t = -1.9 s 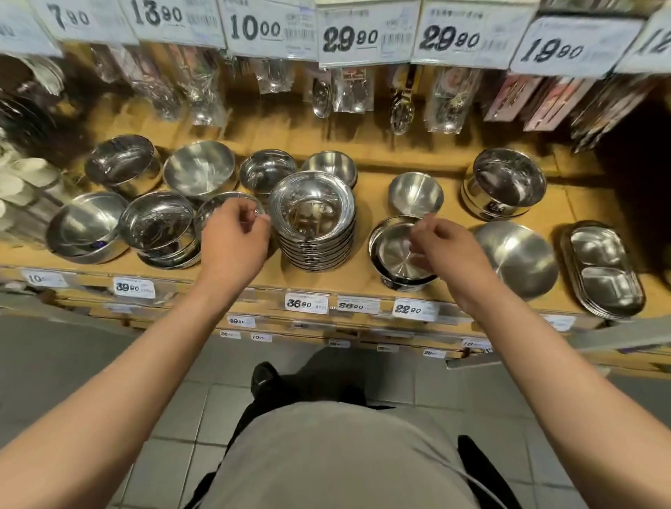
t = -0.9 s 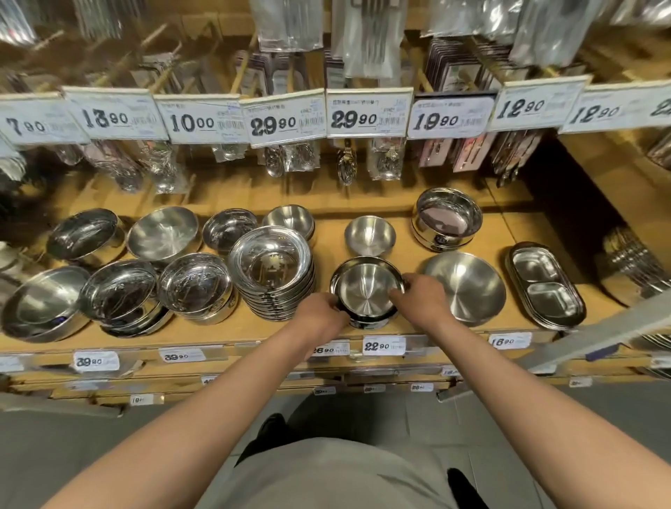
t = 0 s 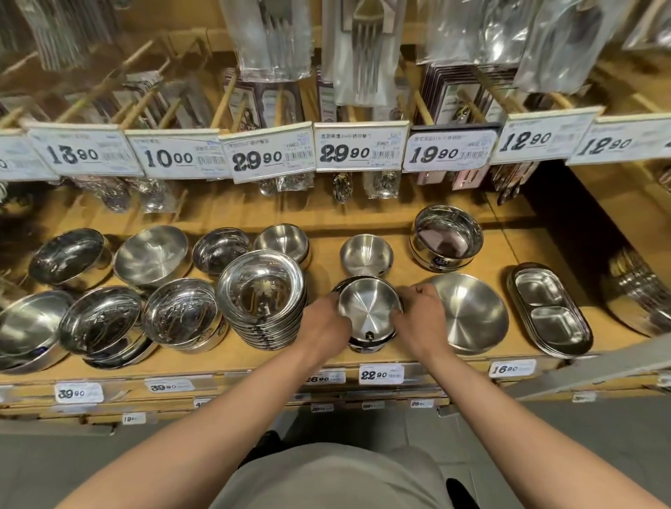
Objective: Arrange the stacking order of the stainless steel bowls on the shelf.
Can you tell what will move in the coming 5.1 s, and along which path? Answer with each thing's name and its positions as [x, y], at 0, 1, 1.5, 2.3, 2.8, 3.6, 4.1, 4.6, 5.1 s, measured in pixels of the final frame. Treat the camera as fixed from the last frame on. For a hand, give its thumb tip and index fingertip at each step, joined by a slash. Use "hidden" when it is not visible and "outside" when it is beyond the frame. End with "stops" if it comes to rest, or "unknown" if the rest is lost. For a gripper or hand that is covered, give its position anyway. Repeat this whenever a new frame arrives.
small brushed steel bowl: [369, 307] [369, 284] [271, 282] outside outside outside outside [15, 339] outside
small brushed steel bowl: [28, 329] [28, 329] [28, 329] [28, 329] [28, 329] [28, 329] outside [53, 305] [37, 314]
large brushed steel bowl: [31, 335] [31, 335] [31, 335] [31, 335] [31, 335] [34, 336] outside [25, 326] [10, 334]
left hand: [342, 318]/[352, 306] [343, 290]/[346, 290] [235, 296]/[247, 285] outside outside outside outside [2, 350]/[8, 346] outside
right hand: [397, 310]/[395, 291] [401, 272]/[399, 271] [335, 270]/[329, 260] [117, 353]/[109, 350] [20, 386]/[13, 380] [34, 363]/[63, 349] outside [37, 358]/[57, 330] [24, 361]/[42, 333]

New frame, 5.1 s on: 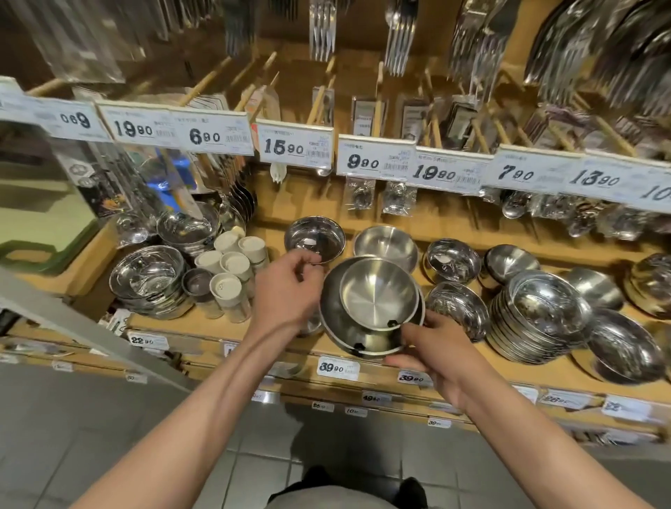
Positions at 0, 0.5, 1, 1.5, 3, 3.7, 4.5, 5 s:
small brushed steel bowl: [379, 295] [365, 284] [296, 277] [302, 301] hidden hidden hidden hidden
large brushed steel bowl: [371, 310] [365, 307] [413, 279] [430, 289] outside outside outside outside
left hand: [314, 266]/[323, 258] [337, 273]/[337, 266] [262, 279]/[275, 264] [281, 289]/[288, 281] outside outside/[667, 327] outside outside/[668, 345]
right hand: [393, 336]/[390, 313] [381, 320]/[382, 304] [436, 312]/[433, 295] [451, 325]/[447, 307] outside outside outside outside

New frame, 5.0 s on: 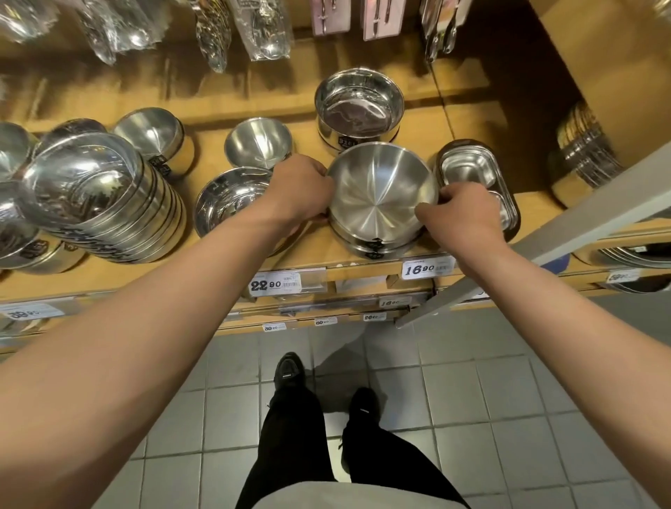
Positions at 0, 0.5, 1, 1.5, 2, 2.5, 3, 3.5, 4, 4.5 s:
polished straight-sided steel bowl: [359, 106] [359, 106] [359, 106] [359, 106] [359, 106] [360, 110] [376, 109] [430, 93] [424, 104] [417, 150]
polished wide-rimmed steel bowl: hidden hidden hidden hidden hidden hidden [344, 136] [355, 116] [324, 99] [251, 135]
left hand: [318, 186]/[327, 197] [322, 192]/[328, 202] [328, 185]/[330, 188] [328, 191]/[326, 188] [326, 169]/[311, 166] [301, 118]/[302, 134] [306, 130]/[313, 130] [343, 142]/[341, 144] [295, 111]/[294, 122] [207, 170]/[205, 167]
right hand: [423, 210]/[431, 219] [426, 207]/[435, 218] [426, 195]/[423, 200] [428, 195]/[418, 192] [438, 177]/[436, 187] [377, 98]/[396, 104] [410, 90]/[409, 98] [466, 95]/[464, 98] [469, 106]/[458, 108] [464, 157]/[453, 164]

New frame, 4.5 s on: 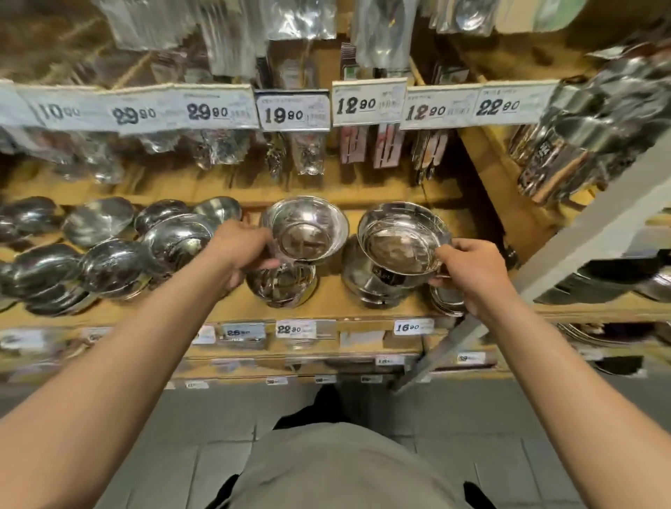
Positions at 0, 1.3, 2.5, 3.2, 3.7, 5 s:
polished straight-sided steel bowl: [404, 242] [280, 259] [278, 261] [275, 260] [272, 261] [253, 256]
polished wide-rimmed steel bowl: [304, 230] [171, 250] [189, 282] [187, 278] [179, 287] [166, 234]
left hand: [272, 246]/[272, 245] [139, 268]/[142, 268] [153, 309]/[156, 310] [153, 306]/[160, 304] [143, 315]/[146, 315] [128, 235]/[132, 248]
right hand: [432, 251]/[425, 255] [303, 249]/[309, 243] [307, 266]/[297, 265] [302, 262]/[293, 262] [292, 248]/[305, 254] [203, 243]/[185, 233]

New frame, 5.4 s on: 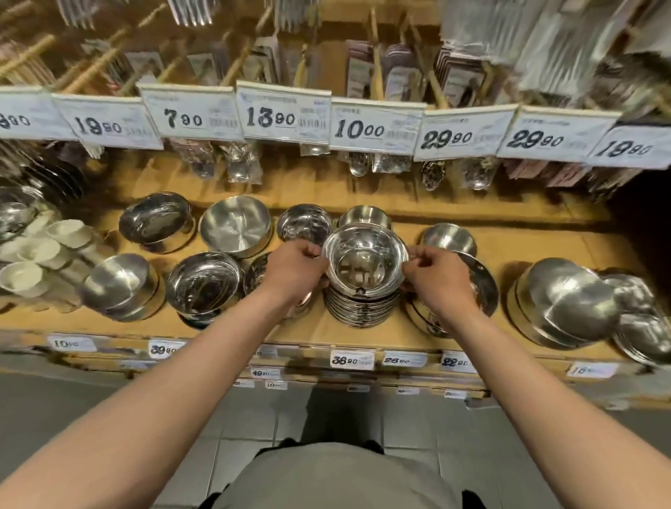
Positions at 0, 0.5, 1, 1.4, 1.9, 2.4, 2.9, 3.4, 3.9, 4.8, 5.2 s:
small brushed steel bowl: [448, 239] [448, 239] [448, 239] [448, 239] [451, 236] [477, 212] [444, 237] [441, 235] [390, 238] [176, 261] [150, 259]
small brushed steel bowl: [364, 216] [364, 216] [364, 216] [364, 216] [364, 216] [364, 216] [366, 224] [357, 196] [265, 220] [37, 277] [79, 266]
left hand: [328, 258]/[327, 263] [325, 271]/[324, 268] [323, 262]/[317, 257] [355, 224]/[359, 218] [331, 215]/[336, 208] [342, 207]/[340, 213] [344, 223]/[339, 221] [335, 189]/[332, 196] [230, 218]/[227, 211] [11, 294]/[4, 283] [59, 273]/[53, 269]
right hand: [408, 266]/[395, 256] [412, 265]/[398, 251] [419, 253]/[411, 243] [470, 229]/[475, 238] [470, 247]/[468, 251] [499, 230]/[492, 223] [460, 256]/[456, 245] [460, 257]/[454, 248] [408, 255]/[411, 242] [186, 272]/[184, 262] [159, 275]/[160, 269]

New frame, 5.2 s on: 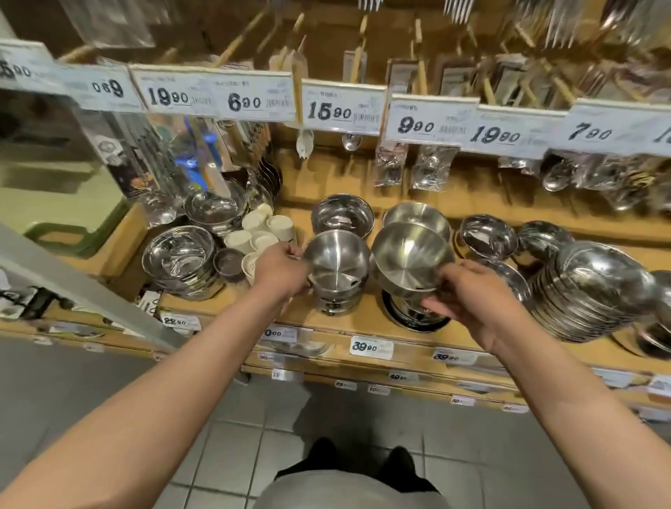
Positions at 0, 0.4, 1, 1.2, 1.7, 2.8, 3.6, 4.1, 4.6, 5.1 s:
small brushed steel bowl: [412, 259] [394, 260] [379, 263] [376, 263] [356, 253] [331, 256] [338, 254] [338, 255] [342, 258] [345, 254]
small brushed steel bowl: [337, 261] [329, 263] [326, 265] [326, 267] [328, 286] stops
left hand: [310, 266]/[307, 262] [303, 261]/[309, 257] [308, 249]/[321, 244] [314, 247]/[324, 243] [344, 238]/[331, 251] [305, 241]/[298, 256] [312, 256]/[311, 261] [314, 259]/[316, 262] [323, 257]/[319, 263] [324, 258]/[318, 270]
right hand: [432, 275]/[428, 270] [413, 276]/[409, 272] [395, 276]/[390, 275] [391, 275]/[388, 274] [370, 266]/[372, 264] [348, 255]/[356, 258] [359, 259]/[360, 273] [356, 259]/[358, 269] [356, 263]/[359, 269] [360, 258]/[358, 262]

